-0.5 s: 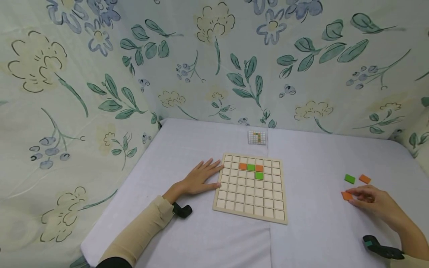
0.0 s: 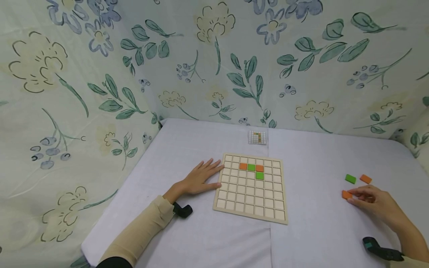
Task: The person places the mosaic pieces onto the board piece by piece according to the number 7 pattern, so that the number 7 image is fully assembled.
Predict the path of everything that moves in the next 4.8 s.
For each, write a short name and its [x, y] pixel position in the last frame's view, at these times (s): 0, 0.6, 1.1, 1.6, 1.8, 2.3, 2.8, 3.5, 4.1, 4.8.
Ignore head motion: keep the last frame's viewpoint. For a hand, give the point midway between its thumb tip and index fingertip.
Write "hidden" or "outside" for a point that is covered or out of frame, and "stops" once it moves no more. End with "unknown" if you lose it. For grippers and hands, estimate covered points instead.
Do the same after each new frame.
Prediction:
orange square mosaic tile: [347, 195] [335, 187] [311, 180] [288, 177] [280, 177] [264, 181] [260, 183] stops
right hand: [354, 196] [343, 191] [318, 184] [292, 180] [285, 180] [268, 184] [264, 185] [264, 185] [268, 182] [305, 169]

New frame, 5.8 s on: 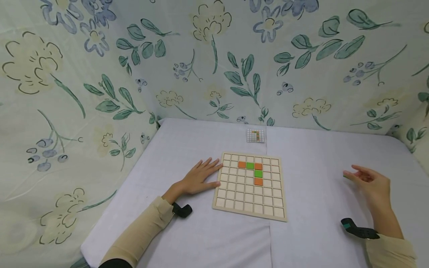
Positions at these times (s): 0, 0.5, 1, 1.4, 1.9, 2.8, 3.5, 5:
green square mosaic tile: [347, 173] [348, 174] [348, 175] [348, 175] [347, 174] [336, 169] [312, 167] [261, 185]
right hand: [350, 171] [352, 176] [353, 178] [357, 178] [357, 177] [344, 172] [320, 169] [267, 188]

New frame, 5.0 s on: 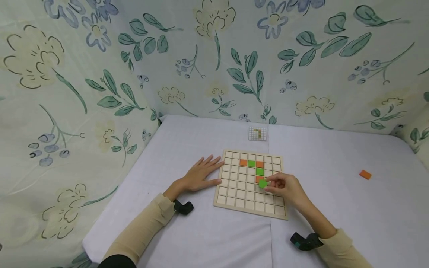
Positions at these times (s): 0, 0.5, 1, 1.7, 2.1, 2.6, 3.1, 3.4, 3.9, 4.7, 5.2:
right hand: [269, 186] [267, 190] [266, 190] [276, 181] [293, 173] [326, 168] [353, 168] [365, 170] [371, 173] [373, 177] [376, 178]

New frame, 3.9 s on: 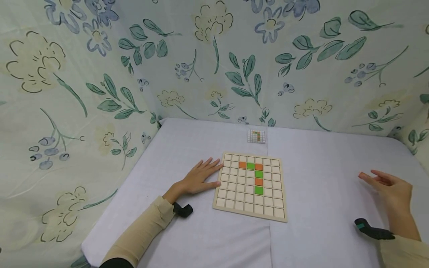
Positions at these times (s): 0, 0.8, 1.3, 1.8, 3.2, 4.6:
orange square mosaic tile: [363, 175] [364, 176] [364, 177] [364, 176] [321, 163] [266, 188]
right hand: [369, 174] [371, 179] [374, 180] [375, 179] [329, 166] [271, 190]

